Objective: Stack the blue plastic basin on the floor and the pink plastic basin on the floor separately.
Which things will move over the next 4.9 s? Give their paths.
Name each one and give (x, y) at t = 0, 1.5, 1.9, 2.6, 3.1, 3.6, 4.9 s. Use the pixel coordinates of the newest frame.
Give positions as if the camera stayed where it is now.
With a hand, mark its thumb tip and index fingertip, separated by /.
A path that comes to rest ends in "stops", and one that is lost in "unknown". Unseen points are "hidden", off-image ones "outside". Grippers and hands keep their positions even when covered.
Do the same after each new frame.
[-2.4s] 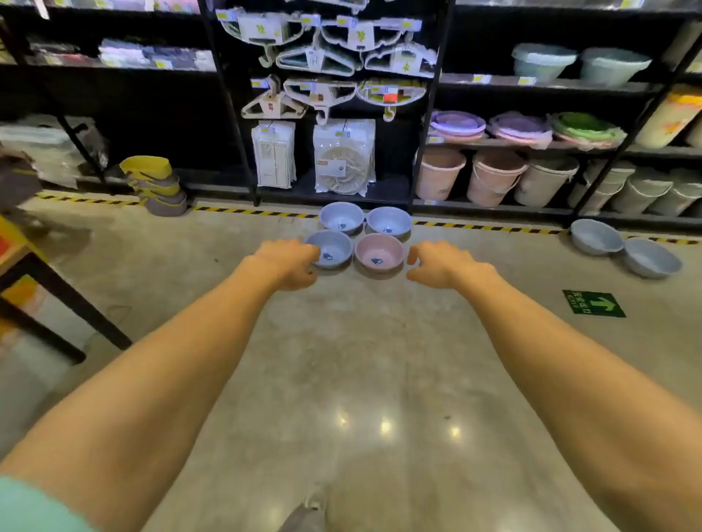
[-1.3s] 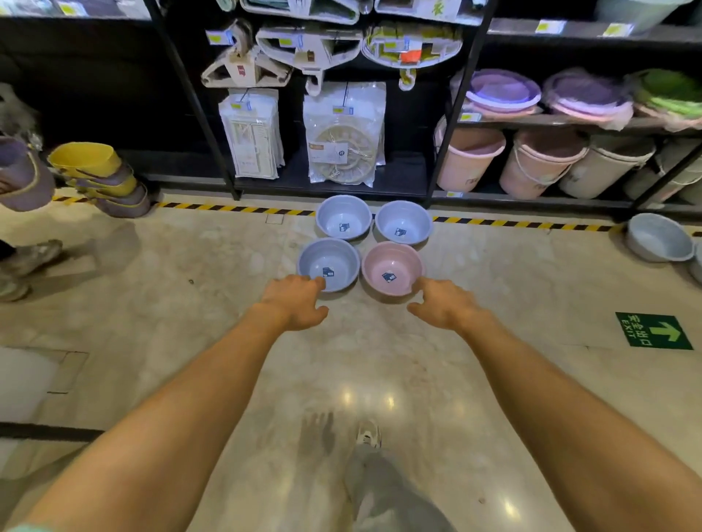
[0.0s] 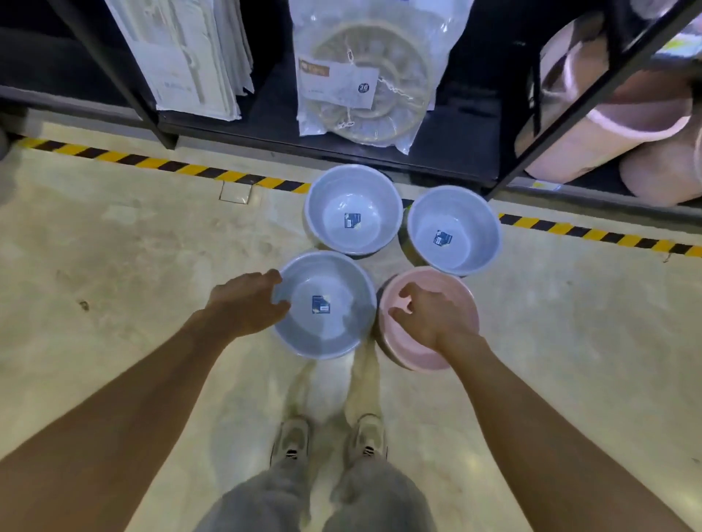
blue plastic basin: (324, 304) (312, 315) (304, 318) (327, 241) (368, 207) (359, 204) (350, 216)
left hand: (288, 298)/(275, 280) (267, 306)/(258, 315) (255, 308)/(249, 318) (273, 220)/(263, 226) (306, 179)/(294, 188) (310, 183)/(300, 191) (315, 210)/(301, 211)
right hand: (392, 304)/(399, 291) (355, 290)/(364, 291) (347, 291)/(355, 292) (382, 222)/(391, 228) (430, 188)/(438, 194) (410, 193)/(416, 201) (389, 210)/(399, 214)

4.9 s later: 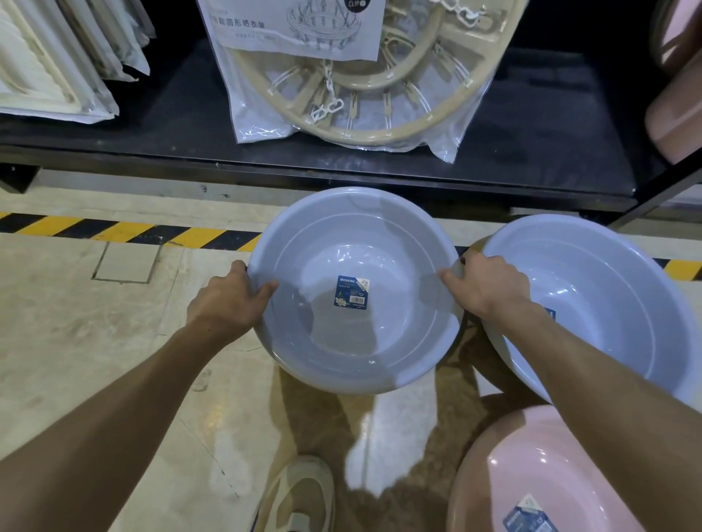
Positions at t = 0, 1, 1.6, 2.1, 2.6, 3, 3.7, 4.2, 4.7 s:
blue plastic basin: (355, 289) (355, 274) (584, 221) outside (612, 310) (586, 315) (579, 313) (587, 316) (585, 303)
blue plastic basin: hidden (355, 295) (686, 279) outside hidden hidden hidden hidden hidden
left hand: (277, 278)/(247, 283) (254, 281)/(233, 292) (421, 198)/(385, 223) (602, 225)/(555, 245) (509, 267)/(480, 270) (493, 280)/(460, 278) (492, 289)/(463, 283) (508, 296)/(470, 306) (497, 288)/(473, 298)
right hand: (439, 265)/(461, 270) (462, 274)/(481, 291) outside outside outside (697, 358)/outside (674, 359)/(695, 375) (672, 368)/(679, 381) (668, 362)/(674, 376)

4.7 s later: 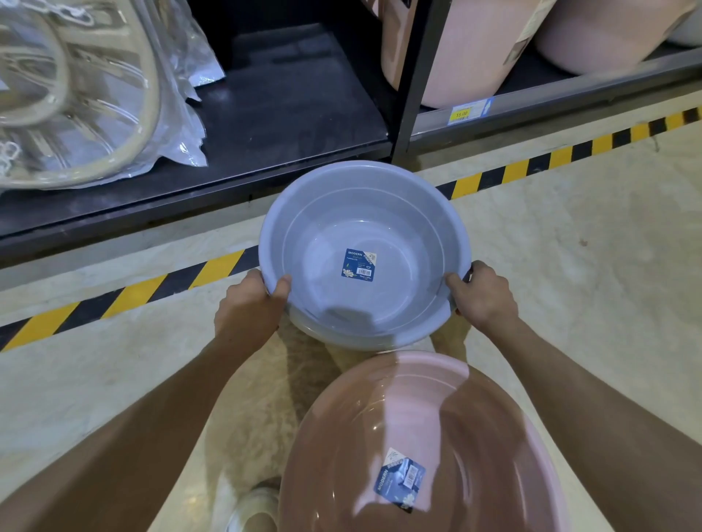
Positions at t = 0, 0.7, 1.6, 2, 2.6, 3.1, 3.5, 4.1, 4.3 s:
pink plastic basin: (419, 450) (419, 450) (402, 483) (413, 435) (385, 261) (372, 262) (376, 278) (357, 277) (350, 268)
left hand: (283, 274)/(271, 292) (301, 371)/(286, 383) (311, 445)/(298, 480) (319, 390)/(312, 416) (274, 190)/(267, 219) (272, 186)/(259, 200) (285, 211)/(264, 224) (286, 195)/(255, 195) (315, 171)/(288, 159)
right hand: (449, 275)/(460, 285) (479, 335)/(485, 336) (495, 419)/(499, 434) (534, 379)/(537, 395) (540, 193)/(533, 177) (453, 190)/(448, 176) (444, 207)/(445, 193) (446, 212)/(462, 198) (487, 210)/(501, 199)

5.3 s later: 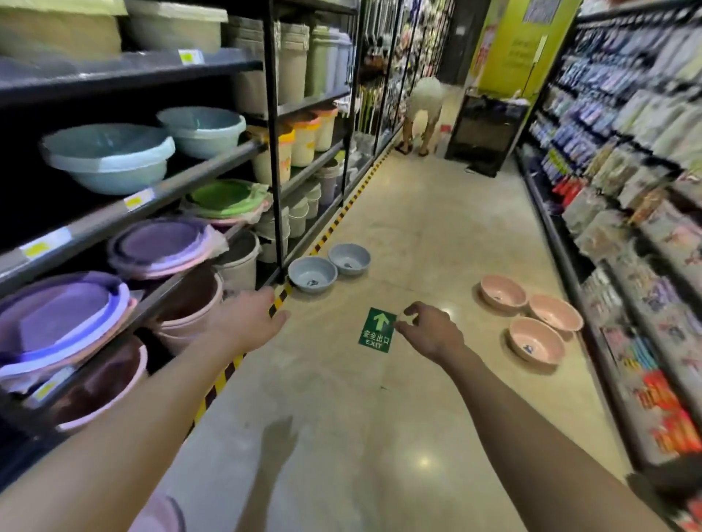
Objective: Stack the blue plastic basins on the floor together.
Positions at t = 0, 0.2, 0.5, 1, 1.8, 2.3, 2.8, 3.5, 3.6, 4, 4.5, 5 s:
grey-blue plastic basin: (349, 259) (349, 259) (349, 259) (349, 259) (349, 259) (349, 259) (353, 262) (352, 252) (349, 249) (331, 251) (319, 268) (319, 274)
left hand: (289, 310)/(269, 310) (312, 281)/(295, 280) (336, 247)/(324, 248) (353, 200)/(343, 201) (358, 179)/(352, 183) (347, 226)/(340, 228) (335, 258)/(327, 262) (331, 251)/(327, 253) (329, 248)/(326, 250) (309, 254)/(303, 258) (297, 277)/(294, 281) (299, 285)/(295, 290)
right hand: (394, 321)/(404, 315) (402, 294)/(412, 292) (408, 255)/(416, 258) (402, 201)/(407, 205) (392, 181)/(396, 186) (378, 228)/(381, 230) (372, 261)/(377, 264) (371, 254)/(374, 255) (368, 249)/(371, 251) (347, 247)/(351, 248) (331, 261)/(336, 263) (332, 268)/(335, 269)

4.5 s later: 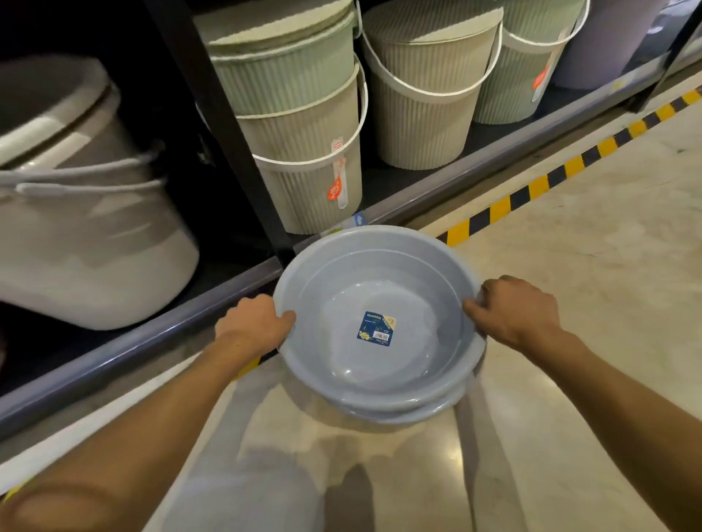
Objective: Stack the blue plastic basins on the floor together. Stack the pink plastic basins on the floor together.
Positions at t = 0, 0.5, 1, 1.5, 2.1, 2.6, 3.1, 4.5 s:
grey-blue plastic basin: (380, 318) (383, 330) (394, 344) (394, 344) hidden hidden hidden hidden
left hand: (292, 311)/(270, 324) (309, 330)/(292, 342) (316, 302)/(294, 296) (575, 233)/(527, 222) unknown
right hand: (465, 297)/(486, 309) (464, 315)/(479, 320) (479, 295)/(496, 298) outside unknown

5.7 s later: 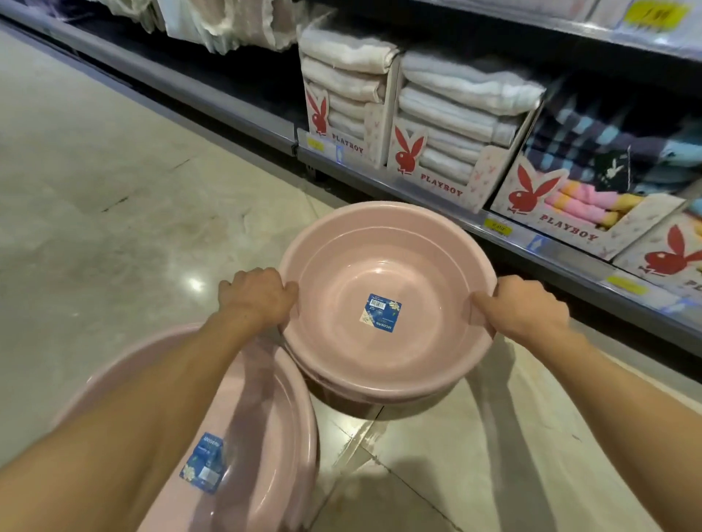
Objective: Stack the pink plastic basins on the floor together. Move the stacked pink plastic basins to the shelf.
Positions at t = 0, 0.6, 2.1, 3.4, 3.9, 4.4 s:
peach-pink plastic basin: (387, 298) (389, 293) (214, 451) hidden hidden hidden
left hand: (291, 278)/(274, 299) (284, 277)/(274, 302) outside unknown
right hand: (476, 296)/(491, 314) (474, 289)/(486, 298) (296, 400)/(315, 402) unknown

